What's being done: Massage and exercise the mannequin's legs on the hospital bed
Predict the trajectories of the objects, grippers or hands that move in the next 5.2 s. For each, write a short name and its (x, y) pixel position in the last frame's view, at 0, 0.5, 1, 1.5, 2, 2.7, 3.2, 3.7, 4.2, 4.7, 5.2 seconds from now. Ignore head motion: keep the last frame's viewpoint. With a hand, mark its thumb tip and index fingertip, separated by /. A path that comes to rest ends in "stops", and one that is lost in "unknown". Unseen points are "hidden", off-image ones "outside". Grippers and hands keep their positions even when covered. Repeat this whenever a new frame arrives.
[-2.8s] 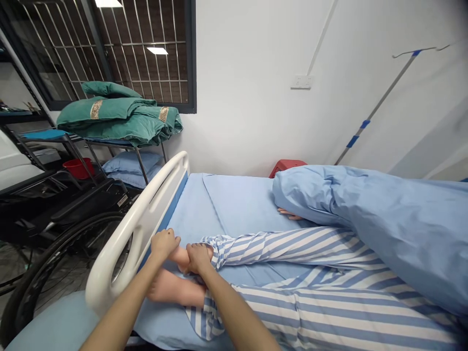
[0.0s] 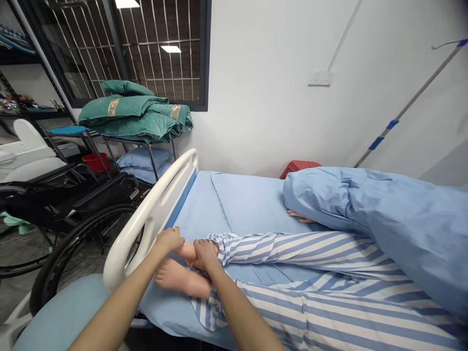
mannequin leg in striped pajamas: (285, 248) (284, 249) (284, 248) (273, 247) (283, 252) stops
mannequin leg in striped pajamas: (303, 318) (303, 318) (303, 318) (303, 318) (319, 343) (308, 328) (316, 343) (313, 337) (311, 338) (314, 345) (308, 334)
left hand: (180, 237)/(176, 233) (179, 237)/(175, 238) (183, 232)/(181, 227) (166, 261)/(166, 251) (171, 258)/(165, 259) (168, 252)/(166, 254) (168, 259)/(163, 259) (179, 257)/(173, 260) (164, 253)/(164, 257) (165, 256)/(161, 258) (175, 254)/(170, 258)
right hand: (190, 268)/(195, 247) (189, 268)/(195, 248) (190, 267)/(195, 248) (190, 267)/(193, 250) (182, 310)/(182, 274) (189, 295)/(189, 274) (188, 299)/(189, 276) stops

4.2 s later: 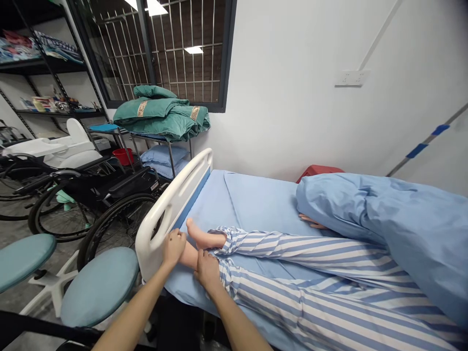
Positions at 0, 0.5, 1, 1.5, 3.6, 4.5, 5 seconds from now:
mannequin leg in striped pajamas: (288, 248) (288, 248) (288, 248) (288, 248) (278, 242) stops
mannequin leg in striped pajamas: (300, 309) (302, 313) (299, 309) (300, 309) (281, 290) stops
left hand: (182, 233)/(181, 236) (182, 235)/(178, 237) (190, 236)/(186, 238) (183, 235)/(182, 237) (195, 243)/(195, 248) unknown
right hand: (198, 271)/(200, 257) (198, 272)/(200, 257) (198, 272)/(200, 257) (198, 272)/(200, 257) (200, 247)/(203, 234) (206, 245)/(203, 233) (206, 243)/(204, 232)

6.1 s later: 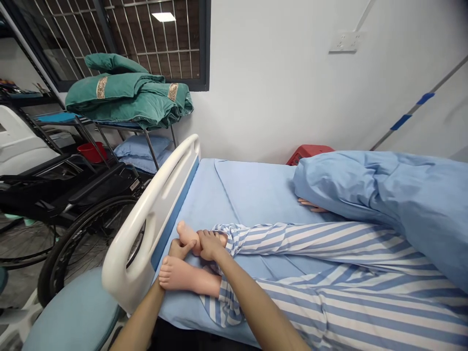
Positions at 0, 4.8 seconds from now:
mannequin leg in striped pajamas: (287, 238) (297, 241)
mannequin leg in striped pajamas: (309, 312) (326, 326)
left hand: (169, 265)/(177, 259) (182, 272)/(182, 266)
right hand: (201, 251)/(199, 237) (195, 296)/(191, 265)

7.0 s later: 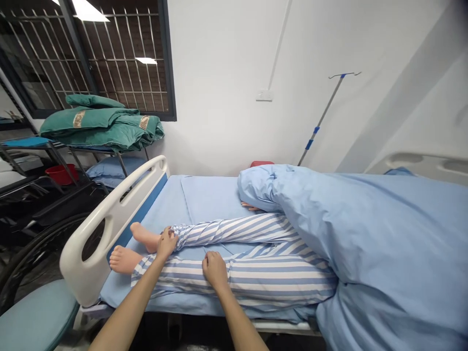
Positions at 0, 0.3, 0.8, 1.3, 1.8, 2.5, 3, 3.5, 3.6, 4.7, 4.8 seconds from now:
mannequin leg in striped pajamas: (227, 231) (226, 232) (225, 231) (222, 232) (222, 232) (221, 232) (220, 236) (220, 234) (219, 235) (220, 232) (217, 235)
left hand: (175, 236)/(172, 228) (159, 236)/(157, 231) (165, 234)/(168, 231) (173, 227)/(171, 232) (172, 229)/(170, 231) (171, 230)/(171, 231) (171, 231)/(172, 233) (174, 221)/(176, 224) (175, 225)/(175, 222) (185, 212)/(188, 219) (186, 218)/(187, 221)
right hand: (208, 259)/(206, 261) (208, 260)/(206, 261) (208, 260)/(207, 262) (209, 261)/(206, 262) (209, 260)/(206, 262) (175, 228)/(175, 233) (173, 225)/(174, 230) (179, 218)/(176, 225) (180, 217)/(176, 225) (189, 212)/(185, 221) (188, 213)/(186, 222)

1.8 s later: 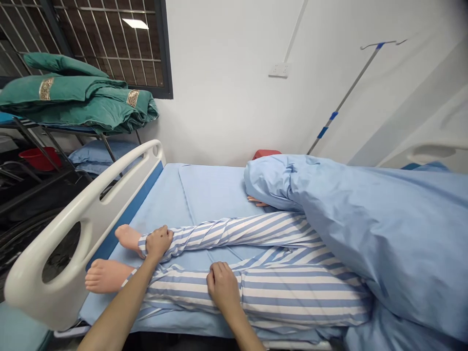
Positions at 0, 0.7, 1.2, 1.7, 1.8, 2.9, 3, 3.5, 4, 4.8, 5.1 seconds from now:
left hand: (169, 231)/(166, 233) (168, 232)/(167, 233) (168, 234)/(168, 235) (171, 221)/(174, 223) (172, 225)/(172, 221) (184, 211)/(187, 219) (185, 218)/(187, 221) (186, 222)/(185, 220) (194, 207)/(196, 217) (199, 215)/(199, 221) (208, 209)/(209, 216)
right hand: (215, 274)/(211, 276) (172, 234)/(173, 240) (169, 227)/(171, 233) (178, 219)/(173, 227) (178, 218)/(173, 227) (189, 211)/(185, 223) (188, 212)/(186, 223) (190, 213)/(188, 222) (201, 208)/(200, 218) (205, 214)/(205, 223) (218, 205)/(217, 213)

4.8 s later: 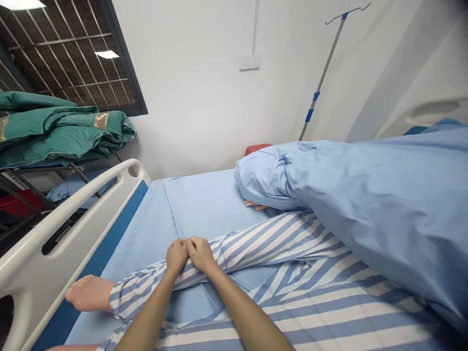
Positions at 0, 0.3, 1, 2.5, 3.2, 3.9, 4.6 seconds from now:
mannequin leg in striped pajamas: (222, 253) (223, 252) (219, 255) (231, 254) (228, 256) (232, 251) (235, 251)
left hand: (185, 241)/(187, 248) (192, 232)/(196, 240) (200, 234)/(199, 245) (227, 216)/(230, 228) (234, 224)/(236, 232) (245, 217)/(250, 224) (248, 208)/(255, 214)
right hand: (188, 240)/(190, 252) (203, 224)/(205, 234) (205, 232)/(209, 243) (235, 213)/(236, 227) (238, 218)/(238, 230) (250, 207)/(252, 220) (260, 204)/(260, 215)

